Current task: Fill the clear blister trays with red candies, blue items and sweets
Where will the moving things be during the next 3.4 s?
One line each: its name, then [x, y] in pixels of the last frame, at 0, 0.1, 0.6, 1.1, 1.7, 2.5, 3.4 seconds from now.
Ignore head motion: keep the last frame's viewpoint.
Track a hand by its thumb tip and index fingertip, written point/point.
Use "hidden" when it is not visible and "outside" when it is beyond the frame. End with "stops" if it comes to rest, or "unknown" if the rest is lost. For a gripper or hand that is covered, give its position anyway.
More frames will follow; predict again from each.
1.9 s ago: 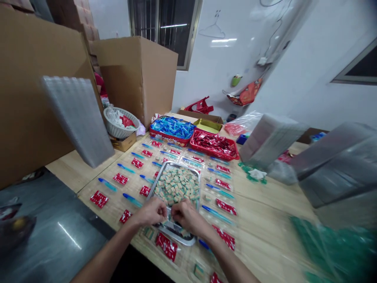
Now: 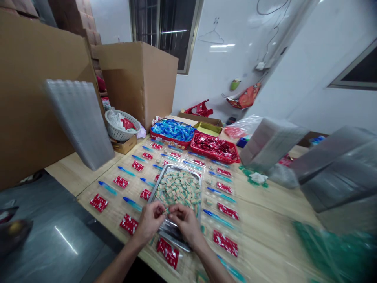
left hand: [165, 216]/[165, 213] [162, 217]/[164, 216] [160, 222]/[164, 221] [160, 222]/[164, 219] [158, 225]/[162, 221] stops
right hand: [172, 214]/[171, 213] [177, 211]/[174, 211] [175, 205]/[172, 210] [173, 216]/[169, 217] [170, 227]/[165, 222] [170, 227]/[162, 211] [170, 226]/[162, 213]

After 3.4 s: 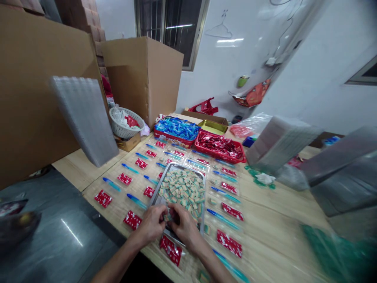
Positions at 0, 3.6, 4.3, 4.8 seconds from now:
small clear bag of green-and-beige sweets: [167, 215] [159, 143] hidden hidden
left hand: [161, 223]/[168, 218] [160, 205]/[162, 200] [168, 203]/[171, 200] [165, 210]/[168, 207]
right hand: [173, 224]/[165, 211] [160, 144]/[158, 147] [176, 210]/[177, 210] [178, 216]/[175, 217]

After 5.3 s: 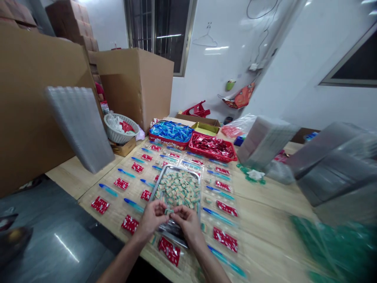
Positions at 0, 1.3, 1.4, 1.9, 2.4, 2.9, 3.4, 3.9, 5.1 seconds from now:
small clear bag of green-and-beige sweets: [168, 211] [165, 217] [166, 217] [167, 215] [167, 215] [166, 215] [165, 215] [165, 212] [149, 175]
left hand: [170, 218]/[166, 210] [161, 223]/[168, 214] [161, 222]/[168, 214] [162, 222]/[169, 214] [162, 222]/[168, 214] [161, 221]/[168, 215] [160, 221]/[168, 206] [161, 223]/[168, 204] [156, 226]/[161, 213]
right hand: [169, 215]/[173, 213] [172, 222]/[166, 219] [171, 224]/[166, 218] [175, 220]/[169, 217] [174, 217]/[170, 218] [173, 217]/[168, 216] [173, 220]/[165, 216] [171, 221]/[164, 219] [151, 173]/[149, 173]

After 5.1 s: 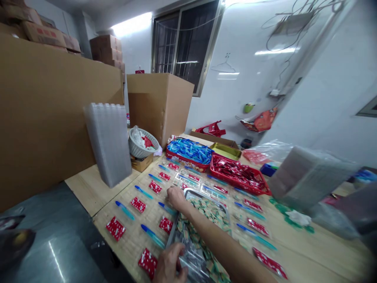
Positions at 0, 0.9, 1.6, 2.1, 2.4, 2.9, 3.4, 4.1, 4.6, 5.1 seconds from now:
small clear bag of green-and-beige sweets: hidden hidden [203, 262] [202, 262] [209, 269] [208, 270] [206, 270] [205, 270] [196, 259] [196, 263]
left hand: [179, 273]/[186, 254] [203, 275]/[208, 271] [194, 264]/[200, 263] [189, 260]/[196, 265] [196, 269]/[202, 271] [198, 270]/[203, 271] [194, 273]/[201, 275] [193, 274]/[199, 277] [186, 264]/[193, 267] [186, 271]/[194, 267]
right hand: [170, 196]/[168, 196] [221, 260]/[216, 256] [225, 281]/[218, 282] outside outside outside outside outside [207, 279]/[202, 275] [208, 279]/[203, 273]

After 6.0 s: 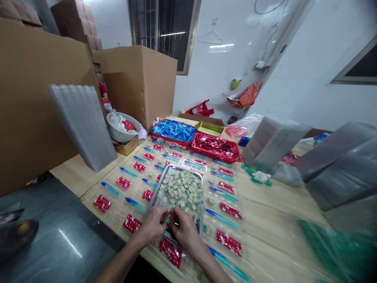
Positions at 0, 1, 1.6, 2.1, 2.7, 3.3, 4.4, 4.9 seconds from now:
small clear bag of green-and-beige sweets: [168, 218] [170, 214] [169, 214] [167, 210] [157, 195] [137, 190] stops
left hand: [162, 224]/[168, 220] [162, 222]/[168, 219] [162, 222]/[168, 219] [164, 223]/[171, 208] [165, 230]/[168, 223] [165, 229]/[169, 222] [163, 225]/[168, 224] [181, 227]/[184, 227]
right hand: [176, 225]/[171, 220] [176, 223]/[169, 212] [176, 223]/[169, 213] [173, 221]/[166, 222] [153, 189]/[153, 187] [139, 188]/[137, 188] [162, 190]/[159, 192] [192, 225]/[185, 223]

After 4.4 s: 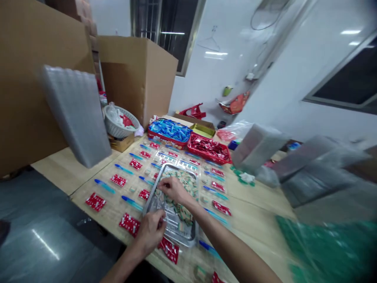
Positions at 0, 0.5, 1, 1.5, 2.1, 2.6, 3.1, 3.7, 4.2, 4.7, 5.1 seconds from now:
left hand: [164, 223]/[168, 222] [179, 224]/[182, 224] [161, 217]/[167, 218] [172, 218]/[172, 214] [167, 219]/[170, 219] [161, 219]/[166, 218] [160, 222]/[166, 221] [160, 222]/[166, 213] [160, 224]/[167, 216] [158, 219]/[165, 215] [159, 218]/[165, 213]
right hand: [162, 188]/[159, 190] [191, 222]/[184, 220] [181, 219]/[176, 218] [175, 214]/[175, 213] [176, 213]/[175, 213] [179, 218]/[173, 215] [173, 216]/[172, 218] [175, 218]/[167, 218] [173, 225]/[165, 220] stops

